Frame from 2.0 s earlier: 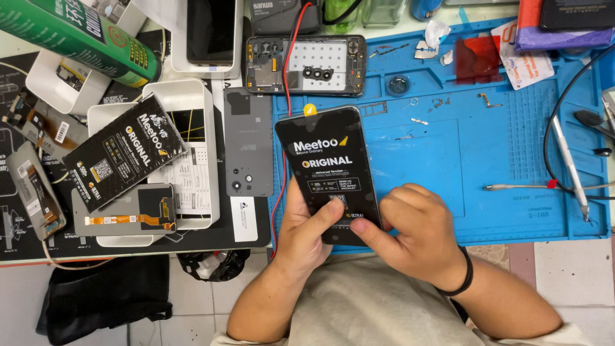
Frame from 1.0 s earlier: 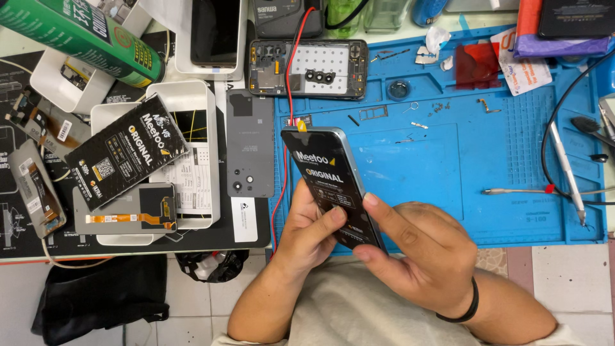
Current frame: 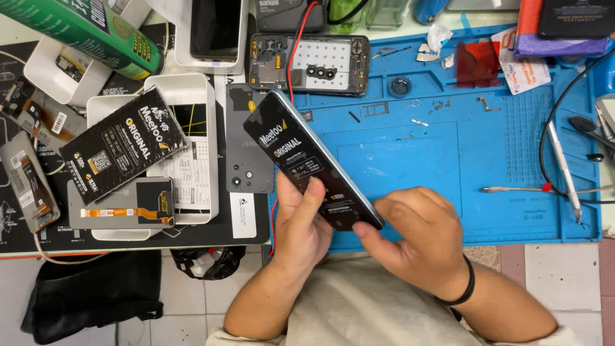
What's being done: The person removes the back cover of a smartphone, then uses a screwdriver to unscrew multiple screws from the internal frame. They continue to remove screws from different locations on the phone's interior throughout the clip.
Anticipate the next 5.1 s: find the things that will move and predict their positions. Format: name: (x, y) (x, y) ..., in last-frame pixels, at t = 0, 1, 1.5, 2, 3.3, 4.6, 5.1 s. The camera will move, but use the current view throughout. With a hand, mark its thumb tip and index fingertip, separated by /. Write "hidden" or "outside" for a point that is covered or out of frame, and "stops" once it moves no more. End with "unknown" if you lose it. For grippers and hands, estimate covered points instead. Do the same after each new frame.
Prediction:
smartphone with exposed battery and printed screen film: (312, 161) (364, 215) (369, 217) (358, 198) (329, 189) (388, 218) (373, 208)
left hand: (314, 184)/(308, 153) (345, 226)/(344, 203) (361, 231)/(359, 207) (356, 206)/(351, 177) (317, 173)/(316, 153) (344, 263)/(366, 270) (366, 245)/(364, 221)
right hand: (360, 224)/(377, 217) (398, 230)/(391, 200) (398, 227)/(399, 204) (368, 210)/(407, 205) (357, 245)/(397, 241) (417, 225)/(401, 198) (399, 228)/(393, 186)

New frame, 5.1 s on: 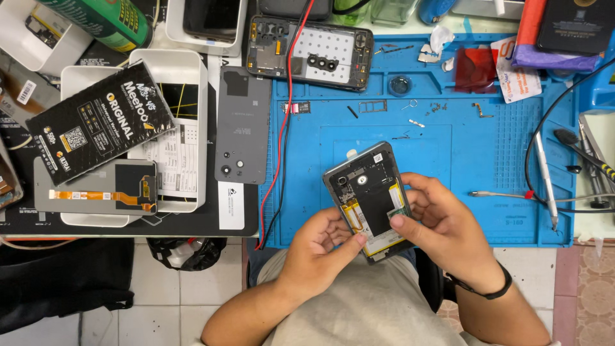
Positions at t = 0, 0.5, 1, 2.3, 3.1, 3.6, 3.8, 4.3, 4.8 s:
smartphone with exposed battery and printed screen film: (371, 202) (362, 195) (377, 208) (391, 227) (356, 258) (356, 260) (358, 253) (398, 207) (388, 196)
left hand: (362, 238)/(360, 214) (357, 245)/(356, 220) (379, 256)/(379, 215) (341, 212)/(349, 131) (274, 251)/(377, 186) (280, 244)/(361, 189) (266, 231)/(353, 162) (286, 206)/(331, 169) (278, 202)/(293, 166)
right hand: (397, 223)/(392, 181) (359, 261)/(375, 173) (399, 227)/(358, 188) (453, 217)/(347, 239) (402, 234)/(317, 288) (400, 236)/(314, 289) (405, 230)/(318, 282) (457, 193)/(352, 227) (390, 246)/(400, 161)

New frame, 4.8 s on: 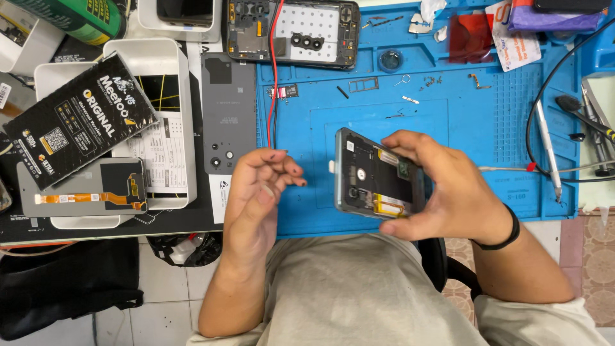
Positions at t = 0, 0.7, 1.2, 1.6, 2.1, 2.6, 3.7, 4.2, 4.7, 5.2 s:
smartphone with exposed battery and printed screen film: (380, 179) (362, 178) (365, 177) (360, 170) stops
black and yellow brush: (588, 121) (588, 121) (588, 121) (588, 121) (588, 121) (588, 121) (588, 121) (588, 148) (591, 92) (591, 92)
left hand: (264, 192)/(279, 154) (330, 219)/(313, 148) (324, 234)/(295, 159) (275, 218)/(276, 196) (307, 210)/(303, 194) (291, 191)/(277, 171) (299, 191)/(266, 165) (305, 199)/(275, 174) (301, 198)/(277, 175) (305, 194)/(280, 175)
right hand: (384, 230)/(390, 141) (364, 214)/(355, 152) (379, 209)/(384, 145) (405, 182)/(417, 156) (447, 155)/(455, 165) (460, 154)/(469, 147) outside (575, 128)/(594, 118) (608, 123)/outside (559, 139)/(577, 133)

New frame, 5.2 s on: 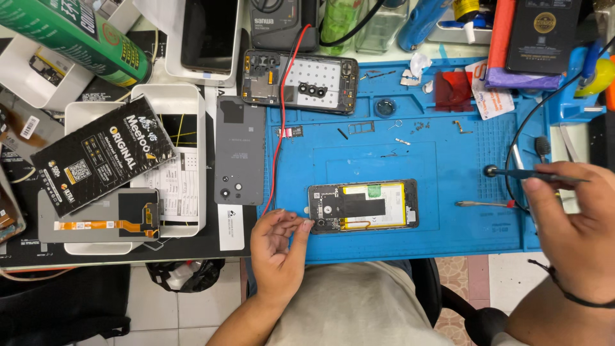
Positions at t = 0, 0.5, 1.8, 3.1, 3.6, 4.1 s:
precision screwdriver: (533, 175) (496, 173) (295, 138) (361, 164) (375, 213) (375, 224)
left hand: (307, 229)/(284, 212) (305, 230)/(280, 211) (309, 236)/(287, 216) (291, 216)/(266, 190) (316, 224)/(278, 183) (321, 239)/(285, 201)
right hand: (533, 186)/(548, 182) (492, 178)/(502, 168) (297, 144)/(289, 131) (375, 179)/(366, 158) (386, 227)/(377, 206) (392, 229)/(378, 218)

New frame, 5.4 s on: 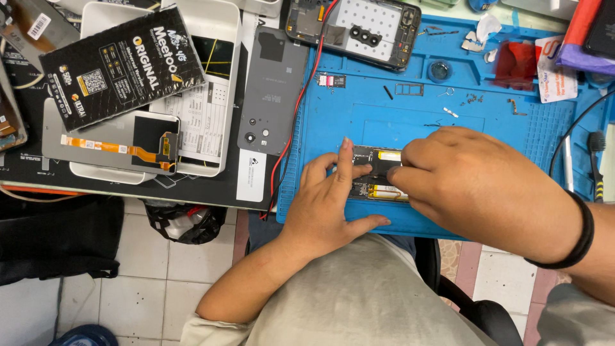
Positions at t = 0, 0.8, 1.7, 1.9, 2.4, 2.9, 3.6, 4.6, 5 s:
precision screwdriver: (389, 175) hidden hidden (388, 177) (387, 93) (410, 115) (421, 143) (433, 156) (434, 162)
left hand: (384, 224)/(345, 139) (383, 215)/(341, 138) (380, 212)/(336, 139) (377, 207)/(331, 137) (357, 187)/(319, 139) (334, 162)/(297, 125) (352, 169)/(308, 117) (361, 180)/(319, 123) (361, 180)/(326, 120)
right hand: (410, 196)/(409, 183) (395, 180)/(389, 160) (415, 190)/(403, 178) (416, 189)/(408, 179) (390, 100)/(397, 85) (418, 121)/(419, 104) (434, 146)/(432, 135) (447, 161)/(449, 146) (448, 167)/(454, 153)

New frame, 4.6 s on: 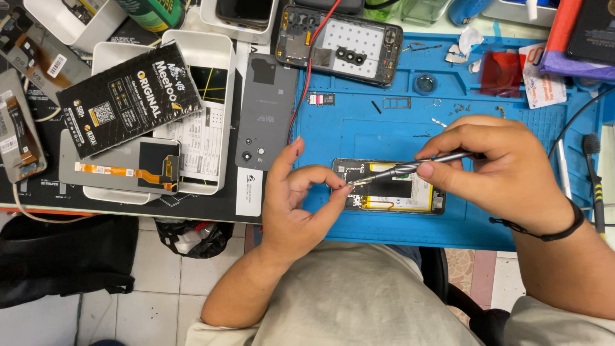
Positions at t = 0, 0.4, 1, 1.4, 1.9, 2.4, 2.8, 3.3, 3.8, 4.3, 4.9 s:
precision screwdriver: (411, 167) (412, 173) (407, 176) (404, 164) (360, 172) hidden hidden hidden hidden (354, 140) (388, 153)
left hand: (345, 192)/(300, 141) (346, 192)/(307, 138) (346, 171)/(308, 112) (327, 143)/(326, 94) (349, 220)/(296, 145) (347, 217)/(296, 148) (347, 216)/(291, 150) (348, 216)/(295, 150) (350, 216)/(298, 153) (349, 218)/(299, 155) (321, 199)/(276, 153)
right hand: (425, 172)/(426, 157) (424, 177)/(429, 164) (422, 179)/(426, 166) (412, 170)/(416, 156) (367, 186)/(374, 172) (345, 193)/(335, 180) (341, 201)/(322, 169) (335, 183)/(347, 160) (356, 188)/(358, 169) (361, 150)/(383, 143) (402, 154)/(404, 143)

